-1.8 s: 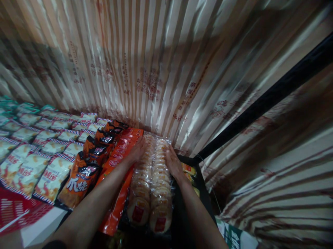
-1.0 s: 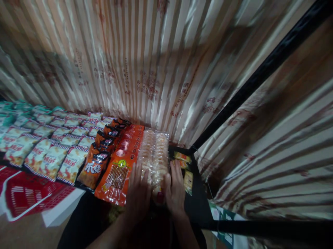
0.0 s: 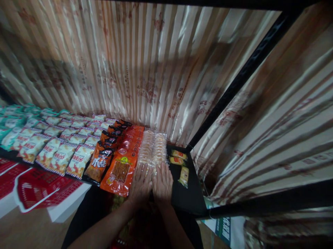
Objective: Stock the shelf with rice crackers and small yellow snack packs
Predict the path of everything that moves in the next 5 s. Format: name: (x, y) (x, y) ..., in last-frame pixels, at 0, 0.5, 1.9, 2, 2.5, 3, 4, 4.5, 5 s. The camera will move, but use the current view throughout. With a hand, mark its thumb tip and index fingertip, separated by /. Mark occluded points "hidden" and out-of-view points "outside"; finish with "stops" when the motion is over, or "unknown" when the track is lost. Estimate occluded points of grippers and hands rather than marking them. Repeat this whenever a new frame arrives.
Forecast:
left hand: (152, 183)/(154, 172) (152, 183)/(153, 172) (151, 181)/(151, 169) (151, 182)/(151, 169) (152, 182)/(151, 169) (153, 184)/(151, 169) (154, 184)/(152, 169) (158, 187)/(158, 173) (159, 184)/(158, 169)
right hand: (157, 177)/(158, 166) (156, 176)/(157, 166) (155, 175)/(157, 164) (156, 175)/(157, 165) (161, 180)/(167, 168) (158, 181)/(168, 169) (157, 180)/(167, 169) (168, 174)/(173, 167) (167, 169)/(170, 163)

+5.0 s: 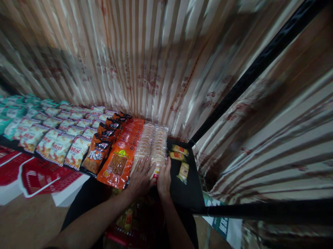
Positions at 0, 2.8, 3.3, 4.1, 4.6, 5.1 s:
left hand: (156, 179)/(156, 164) (156, 179)/(159, 168) (156, 178)/(159, 167) (155, 179)/(158, 168) (145, 187)/(145, 173) (145, 187)/(145, 173)

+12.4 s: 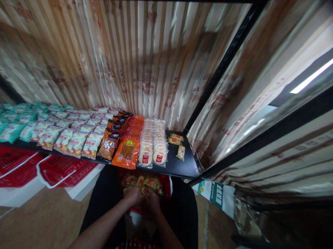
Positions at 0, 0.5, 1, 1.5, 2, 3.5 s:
small yellow snack pack: hidden (153, 188) (164, 182) (167, 177) (166, 185) (167, 177)
left hand: (140, 195)/(141, 196) (151, 185)/(152, 185) (162, 176)/(163, 180) (165, 174)/(167, 172) (161, 179)/(163, 174) (165, 174)/(166, 170)

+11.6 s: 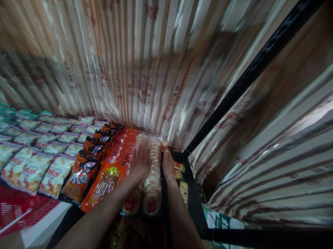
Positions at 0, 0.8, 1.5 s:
left hand: (150, 159)/(149, 149) (145, 202)/(148, 187) (145, 201)/(147, 188)
right hand: (167, 150)/(164, 145) (163, 172)/(160, 163) (161, 165)/(160, 157)

